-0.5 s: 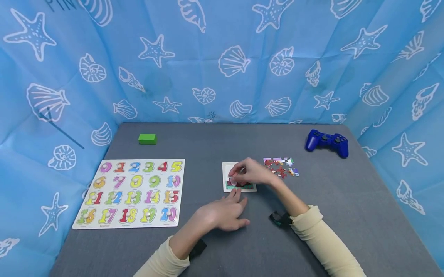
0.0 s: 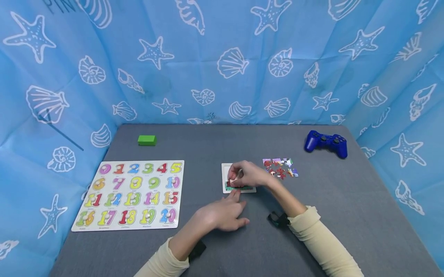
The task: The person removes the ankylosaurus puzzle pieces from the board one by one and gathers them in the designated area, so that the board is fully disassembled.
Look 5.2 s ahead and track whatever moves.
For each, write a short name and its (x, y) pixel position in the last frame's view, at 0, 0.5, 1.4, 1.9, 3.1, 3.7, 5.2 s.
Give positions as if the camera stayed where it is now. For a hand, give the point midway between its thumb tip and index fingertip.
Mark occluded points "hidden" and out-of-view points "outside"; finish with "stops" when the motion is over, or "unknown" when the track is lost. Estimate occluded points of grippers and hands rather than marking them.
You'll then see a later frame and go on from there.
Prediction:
red and green corner puzzle piece: (230, 185) (237, 184) (272, 184) (272, 183) hidden hidden hidden
red and white edge puzzle piece: (239, 185) (239, 185) (239, 185) (239, 185) (239, 185) (239, 185) (251, 184)
right hand: (235, 182) (241, 179) (277, 182) (277, 181) (246, 184) (239, 186) (261, 181)

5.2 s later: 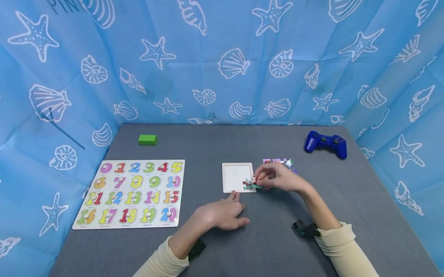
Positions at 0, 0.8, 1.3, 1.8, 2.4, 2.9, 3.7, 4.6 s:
red and white edge puzzle piece: (252, 184) (286, 182) (285, 184) (284, 182) (283, 183) (283, 183) hidden hidden
teal and red corner puzzle piece: (247, 186) (247, 186) (247, 186) (247, 186) (247, 186) (247, 186) (248, 184) (262, 183)
right hand: (261, 181) (291, 181) (290, 183) (288, 181) (281, 181) (278, 180) (252, 184) (268, 181)

